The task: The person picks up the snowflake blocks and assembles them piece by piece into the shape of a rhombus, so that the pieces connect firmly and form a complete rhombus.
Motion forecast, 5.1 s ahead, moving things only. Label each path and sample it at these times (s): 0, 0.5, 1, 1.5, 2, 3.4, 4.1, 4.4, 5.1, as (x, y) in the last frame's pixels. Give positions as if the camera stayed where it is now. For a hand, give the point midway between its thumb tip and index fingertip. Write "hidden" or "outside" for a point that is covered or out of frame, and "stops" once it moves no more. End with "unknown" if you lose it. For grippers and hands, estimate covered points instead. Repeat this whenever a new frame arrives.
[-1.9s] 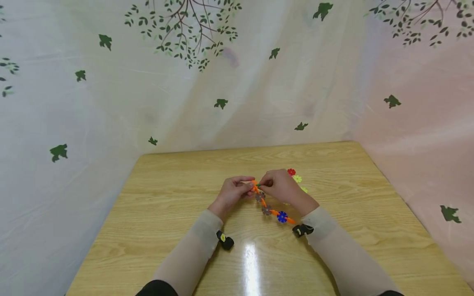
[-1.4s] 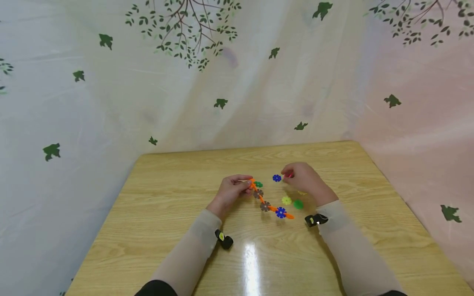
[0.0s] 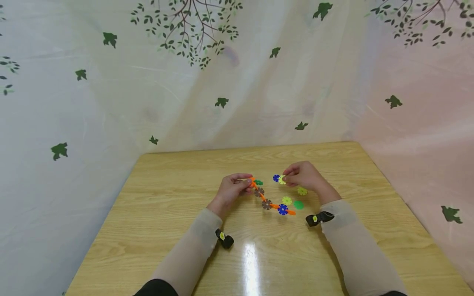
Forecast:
yellow snowflake block: (282, 179) (270, 182) (266, 184) (264, 185) (263, 182) stops
yellow snowflake block: (287, 201) (287, 201) (287, 201) (287, 201) (287, 201) (284, 195) (269, 179) stops
right hand: (284, 178) (272, 180) (268, 182) (267, 183) (279, 188) (285, 193) (272, 181) (269, 181) (268, 182)

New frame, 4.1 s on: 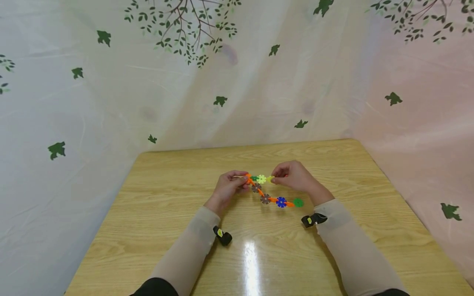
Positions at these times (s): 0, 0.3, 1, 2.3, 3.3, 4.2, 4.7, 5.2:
yellow snowflake block: hidden hidden hidden (302, 188) (289, 177) (275, 176) stops
right hand: (272, 180) (269, 180) (268, 181) (305, 189) (292, 177) (278, 176) stops

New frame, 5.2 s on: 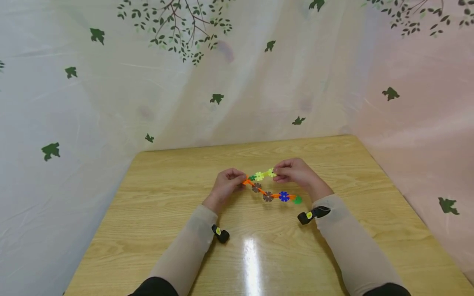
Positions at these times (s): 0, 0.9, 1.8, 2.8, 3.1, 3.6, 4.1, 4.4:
orange, brown and blue snowflake block chain: (268, 196) (265, 205) (266, 210) (266, 210) (264, 209) stops
dark green snowflake block: (252, 178) hidden hidden (248, 207) stops
yellow snowflake block: (258, 176) hidden (254, 203) (252, 202) stops
yellow snowflake block: (265, 173) (256, 184) hidden (256, 197) (254, 195) stops
yellow snowflake block: (272, 173) (262, 182) (262, 192) (259, 192) (258, 190) stops
blue snowflake block: (273, 173) (273, 173) (276, 181) (270, 187) (266, 185) (263, 186) stops
left hand: (247, 176) (257, 187) (258, 196) (258, 189) (255, 187) stops
right hand: (275, 171) (274, 175) (278, 181) (271, 187) (266, 187) (263, 188) (260, 188) (268, 187)

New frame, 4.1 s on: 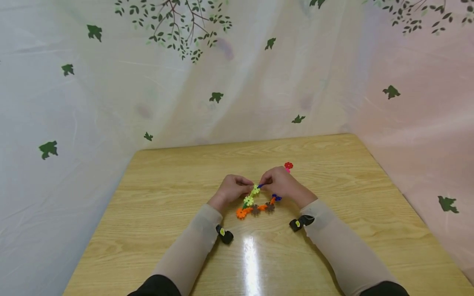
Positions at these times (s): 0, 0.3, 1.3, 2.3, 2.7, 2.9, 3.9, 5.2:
light green snowflake block: (297, 199) (297, 199) (292, 193) (275, 183) (270, 187) stops
pink snowflake block: (287, 170) (287, 170) (287, 170) hidden hidden hidden (286, 172) (278, 183)
right hand: (260, 188) (268, 186) (297, 192) (276, 179) (271, 183) (270, 184) (285, 173) (278, 184)

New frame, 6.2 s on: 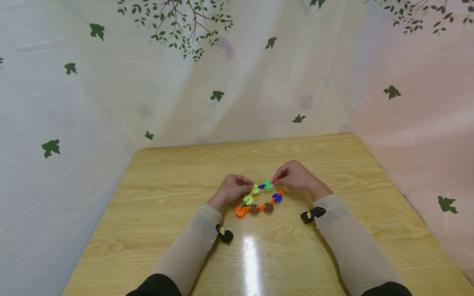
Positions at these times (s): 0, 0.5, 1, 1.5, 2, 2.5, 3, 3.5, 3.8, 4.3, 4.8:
orange, brown and blue snowflake block chain: (261, 208) (262, 208) (262, 209) (262, 209) (262, 209) (262, 214) (263, 213) (261, 212) (260, 213) (260, 213) (279, 212)
dark green snowflake block: (244, 205) (244, 205) (244, 207) (245, 207) hidden hidden hidden hidden hidden hidden (269, 224)
yellow snowflake block: (248, 200) (248, 200) (248, 202) (248, 201) (247, 205) (247, 209) (247, 209) (245, 208) (245, 208) (245, 209) (265, 217)
yellow snowflake block: (252, 194) (252, 195) (252, 197) (252, 196) hidden hidden hidden hidden hidden hidden (262, 211)
yellow snowflake block: (256, 189) (256, 190) (256, 192) (256, 192) hidden hidden hidden hidden hidden hidden (260, 205)
pink snowflake block: (274, 181) (276, 184) (276, 187) (276, 187) (275, 187) (269, 188) stops
red snowflake block: (287, 163) (287, 163) (288, 169) (288, 174) (287, 179) (283, 180) (276, 182) (274, 185) (272, 185) (271, 185) (267, 183)
left hand: (254, 186) (254, 187) (255, 188) (257, 185) (269, 190) (263, 194) (264, 192) (263, 192) (263, 192) (262, 192) (261, 196)
right hand: (275, 183) (279, 182) (285, 169) (288, 171) (286, 180) (283, 182) (278, 180) (278, 181) (276, 182) (279, 185) (274, 188)

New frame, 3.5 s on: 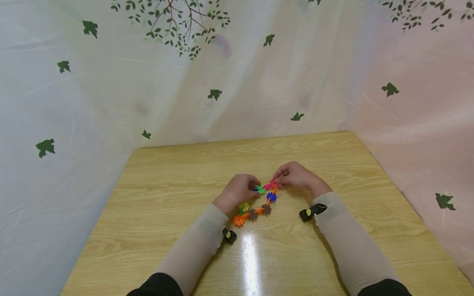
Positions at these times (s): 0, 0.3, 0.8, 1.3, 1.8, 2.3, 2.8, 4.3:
orange, brown and blue snowflake block chain: (259, 211) (258, 212) (258, 212) (278, 210) (288, 206) (284, 207) stops
dark green snowflake block: hidden hidden hidden (267, 223) (287, 222) (284, 224) stops
yellow snowflake block: (244, 207) (243, 207) (243, 208) (263, 216) (280, 218) (276, 220) stops
yellow snowflake block: hidden hidden hidden (260, 210) (273, 214) (270, 216) stops
yellow snowflake block: hidden hidden hidden (258, 204) (267, 211) (264, 213) stops
light green snowflake block: (261, 190) (260, 190) (259, 189) (264, 192) (262, 198) (259, 200) stops
pink snowflake block: (267, 187) (266, 187) (265, 186) (265, 187) (259, 192) (257, 194) stops
red snowflake block: (273, 184) (270, 184) (269, 183) (265, 182) (256, 187) (255, 188) (256, 188) (252, 192)
left hand: (261, 191) (261, 191) (260, 191) (260, 195) (256, 186) (256, 189) (255, 191) (252, 188)
right hand: (276, 180) (275, 181) (278, 184) (272, 187) (266, 190) (263, 191) (261, 190) (273, 192)

